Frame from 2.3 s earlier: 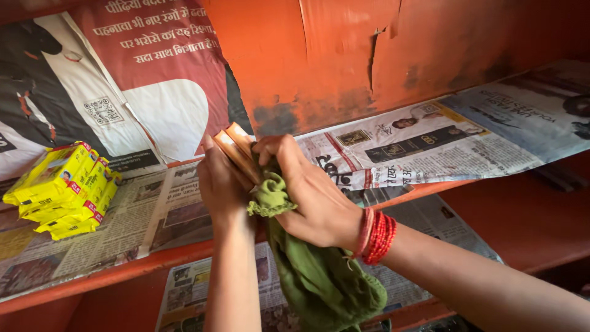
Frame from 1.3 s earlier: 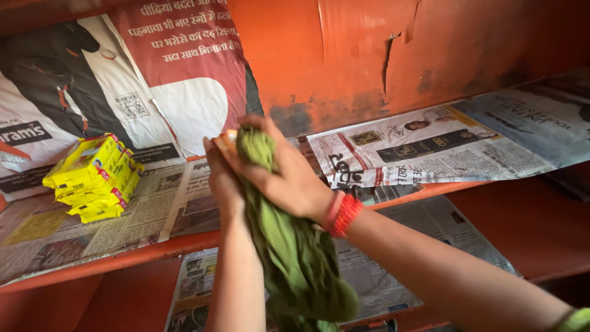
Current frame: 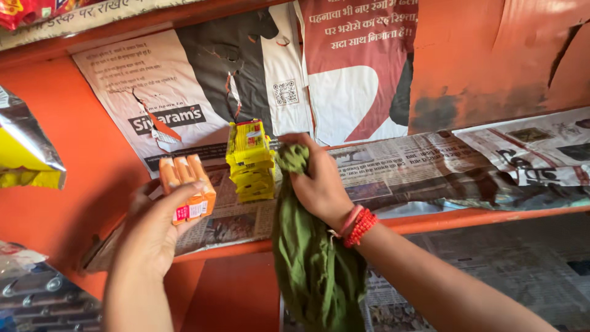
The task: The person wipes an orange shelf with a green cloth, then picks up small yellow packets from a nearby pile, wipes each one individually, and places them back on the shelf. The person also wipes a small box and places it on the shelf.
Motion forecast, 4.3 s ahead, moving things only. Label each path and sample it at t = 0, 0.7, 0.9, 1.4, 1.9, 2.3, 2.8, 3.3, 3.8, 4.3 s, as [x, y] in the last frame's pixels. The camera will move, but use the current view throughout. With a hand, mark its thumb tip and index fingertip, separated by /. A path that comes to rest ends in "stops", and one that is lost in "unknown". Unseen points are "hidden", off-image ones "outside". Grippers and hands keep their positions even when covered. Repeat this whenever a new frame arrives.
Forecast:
green cloth: [313, 249] [312, 250] [312, 252] [317, 253] [350, 284] outside hidden hidden hidden hidden
bundle of orange soap bars: [187, 187] [221, 173] [219, 170] [217, 163] [217, 163] hidden hidden hidden hidden hidden
left hand: [197, 186]/[172, 172] [211, 175]/[208, 172] [218, 176]/[210, 171] [224, 171]/[214, 167] [276, 208]/[277, 192] outside outside outside unknown
right hand: [295, 165]/[282, 137] [290, 170]/[286, 148] [291, 176]/[283, 151] [290, 165]/[283, 141] [327, 213]/[329, 176] outside unknown

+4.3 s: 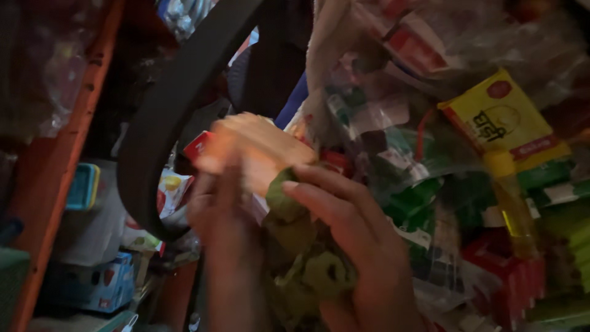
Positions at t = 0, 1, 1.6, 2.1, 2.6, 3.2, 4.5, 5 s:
green cloth: [304, 254] [177, 292] [135, 263] [97, 261] [108, 273] [156, 267] [107, 275] [107, 276]
bundle of orange soap bars: [255, 152] hidden hidden [106, 291] [124, 297] [113, 275] [137, 300] [140, 293]
left hand: [230, 158]/[227, 139] [91, 273]/[123, 230] [78, 286]/[98, 249] [80, 298]/[105, 252] [91, 294]/[110, 263] [79, 285]/[96, 259] [107, 305]/[132, 264] [113, 303]/[131, 265]
right hand: [311, 252]/[299, 185] outside/[31, 328] [104, 330]/[84, 280] [95, 290]/[71, 250] [122, 276]/[110, 244] [141, 242]/[136, 244] [127, 280]/[104, 261] [135, 276]/[114, 257]

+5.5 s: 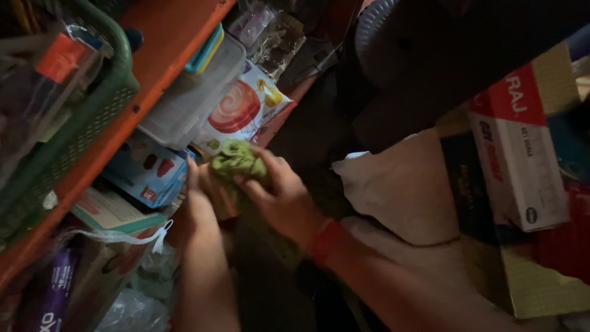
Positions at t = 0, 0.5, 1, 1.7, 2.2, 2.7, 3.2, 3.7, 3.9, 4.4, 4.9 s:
green cloth: [240, 166] [225, 178] [188, 192] [180, 209] [188, 216] [164, 238] [178, 251] [208, 231] [190, 194] [188, 189] [196, 185]
bundle of orange soap bars: [218, 191] [207, 212] [210, 166] [206, 177] [195, 184] [171, 202] [169, 223] [199, 208] [206, 219] [212, 217] [232, 231]
left hand: [187, 166]/[219, 153] [199, 182]/[231, 170] [159, 182]/[198, 156] [161, 198]/[188, 173] [153, 194]/[181, 184] [128, 215]/[155, 187] [138, 230]/[164, 201] [167, 211]/[201, 185] [173, 206]/[203, 181] [196, 198]/[208, 176] [228, 216]/[220, 191]
right hand: [243, 181]/[249, 150] [225, 165]/[223, 140] [211, 211]/[201, 164] [214, 237]/[200, 199] [215, 245]/[194, 203] [190, 260]/[168, 224] [194, 265]/[171, 231] [222, 230]/[207, 203] [213, 210]/[198, 177] [209, 202]/[190, 169] [221, 207]/[203, 162]

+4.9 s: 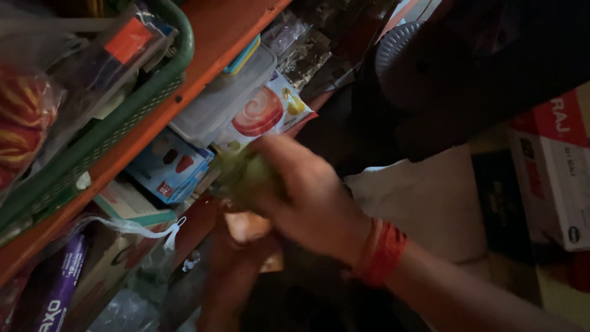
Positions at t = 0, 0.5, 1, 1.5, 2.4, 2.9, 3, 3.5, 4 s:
green cloth: [247, 180] [246, 219] [276, 191] [270, 172] [317, 199] [305, 186] [301, 204] [225, 268] hidden
bundle of orange soap bars: [251, 232] [238, 194] [271, 224] [273, 215] [267, 185] [256, 192] [255, 187] [191, 181] hidden
left hand: [251, 217]/[243, 191] [223, 199]/[239, 184] [270, 203]/[269, 182] [307, 224]/[268, 186] [294, 189]/[268, 163] [246, 181]/[264, 174] [240, 176]/[264, 169] [115, 146]/[203, 144] unknown
right hand: [267, 206]/[259, 158] [258, 225]/[250, 192] [281, 202]/[270, 165] [281, 188]/[269, 154] [322, 215]/[318, 185] [308, 201]/[310, 177] [299, 216]/[306, 185] [198, 301]/[222, 174] unknown

